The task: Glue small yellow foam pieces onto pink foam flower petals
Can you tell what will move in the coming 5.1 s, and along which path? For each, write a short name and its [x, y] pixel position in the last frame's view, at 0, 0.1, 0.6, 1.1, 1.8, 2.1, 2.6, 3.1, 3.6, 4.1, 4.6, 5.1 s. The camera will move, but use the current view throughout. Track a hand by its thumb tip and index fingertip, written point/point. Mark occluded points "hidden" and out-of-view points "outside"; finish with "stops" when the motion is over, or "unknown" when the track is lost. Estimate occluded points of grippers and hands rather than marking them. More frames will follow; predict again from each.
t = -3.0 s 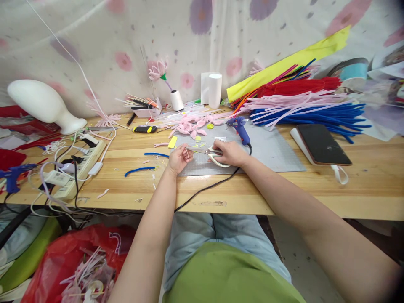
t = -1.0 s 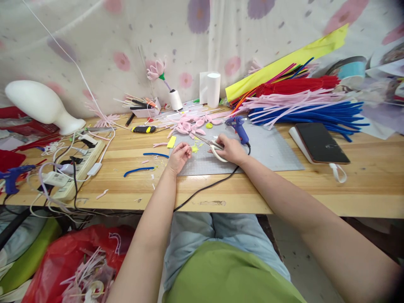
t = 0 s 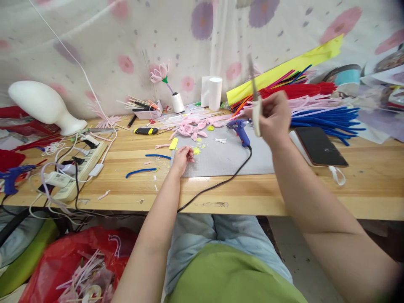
white-handled scissors: [256, 98] [286, 83] [269, 121] [217, 148] [213, 151] [213, 151] [213, 151] [213, 150] [275, 110] [253, 136] stops
left hand: [192, 144]/[192, 151] [191, 145]/[191, 151] [194, 146]/[192, 151] [191, 145]/[191, 149] [191, 145]/[191, 150] [190, 146]/[191, 150] [190, 147]/[192, 150] [191, 146]/[192, 150] [194, 146]/[192, 149] [196, 147]/[194, 150] [203, 152]/[200, 153] [198, 146]/[200, 152]
right hand: [246, 108]/[256, 103] [271, 92]/[284, 90] [264, 128]/[274, 124] [225, 153]/[227, 147] [218, 155]/[219, 149] [218, 154]/[219, 149] [218, 155]/[220, 149] [218, 154]/[219, 149] [269, 120]/[280, 117] [254, 137]/[258, 132] [203, 157]/[195, 148] [203, 153]/[206, 153]

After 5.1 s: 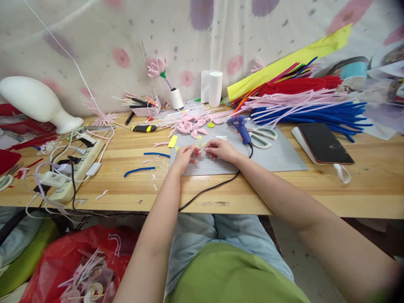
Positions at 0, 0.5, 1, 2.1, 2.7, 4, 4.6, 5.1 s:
left hand: [197, 143]/[200, 150] [203, 149]/[200, 150] [197, 146]/[195, 143] [197, 143]/[203, 136] [195, 144]/[200, 132] [215, 138]/[209, 135] [214, 139]/[205, 133] [212, 142]/[204, 131]
right hand: [202, 150]/[206, 151] [203, 151]/[204, 152] [206, 148]/[206, 150] [224, 139]/[218, 133] [223, 138]/[219, 132] [220, 138]/[220, 125] [216, 142]/[215, 130] [216, 142]/[216, 131]

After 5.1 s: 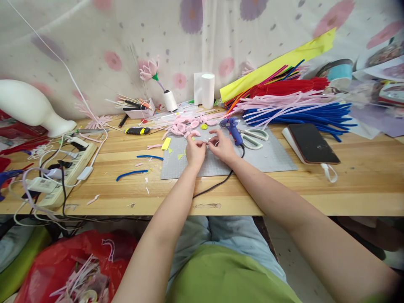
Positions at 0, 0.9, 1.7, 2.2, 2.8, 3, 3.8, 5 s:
blue hot glue gun: [232, 128] [232, 128] [232, 128] [232, 128] [232, 128] [232, 128] [232, 128] [208, 142]
small thin white stick: [206, 142] [205, 141] [179, 141] [179, 145] [181, 148] [185, 149] [185, 146] [184, 150]
left hand: [205, 144]/[197, 133] [205, 140]/[195, 136] [180, 135]/[171, 134] [178, 141]/[168, 139] [184, 147]/[174, 139] [186, 148]/[177, 138] [183, 144]/[183, 144] [183, 151]/[183, 153]
right hand: [209, 144]/[209, 133] [207, 142]/[206, 134] [211, 141]/[207, 143] [214, 135]/[208, 129] [190, 143]/[193, 146] [187, 153]/[189, 146] [186, 146]/[193, 142] [204, 150]/[208, 149]

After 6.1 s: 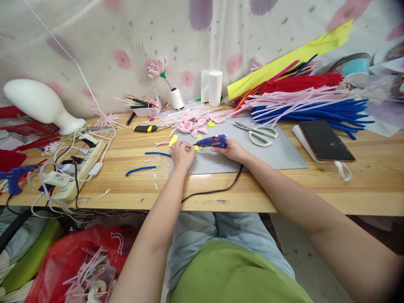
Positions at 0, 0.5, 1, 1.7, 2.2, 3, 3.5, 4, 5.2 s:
blue hot glue gun: [213, 141] [215, 140] [239, 123] [239, 125] stops
small fringed yellow piece: [197, 148] [197, 148] [197, 148] [197, 148] [197, 148] [196, 149] [197, 147] [219, 142] [210, 150]
small thin white stick: [191, 146] [191, 146] [187, 142] [180, 143] [181, 144] [182, 144] [183, 145] [200, 144] [206, 149]
left hand: [191, 148]/[191, 150] [191, 148]/[192, 149] [186, 144]/[187, 146] [178, 145]/[179, 147] [181, 145]/[182, 147] [183, 145]/[183, 147] [183, 145]/[184, 147] [199, 145]/[200, 146] [206, 151]/[207, 151]
right hand: [210, 149]/[211, 147] [211, 148]/[211, 144] [231, 128]/[234, 131] [235, 137]/[246, 128] [203, 144]/[204, 145] [199, 146]/[199, 146] [201, 142]/[200, 143] [217, 138]/[218, 139] [212, 145]/[208, 143]

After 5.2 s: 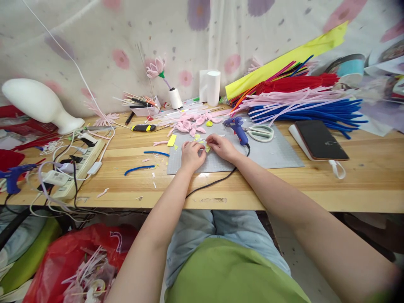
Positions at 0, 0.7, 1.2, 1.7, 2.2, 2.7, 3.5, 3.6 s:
small fringed yellow piece: [208, 149] [206, 148] [204, 145] [203, 144] [203, 144] [203, 143] [203, 139] [203, 139]
small thin white stick: [205, 148] [204, 147] [202, 145] [201, 145] [202, 145] [202, 145] [201, 140] [201, 141]
left hand: [204, 150]/[205, 150] [203, 149]/[205, 150] [201, 146]/[202, 145] [201, 146]/[202, 146] [203, 146]/[203, 145] [202, 146]/[201, 142] [200, 140]/[194, 142] [199, 140]/[192, 142]
right hand: [209, 145]/[206, 143] [208, 144]/[205, 141] [207, 148]/[200, 137] [206, 145]/[202, 137] [206, 145]/[203, 138] [206, 144]/[205, 137] [204, 139]/[207, 133] [203, 140]/[206, 134]

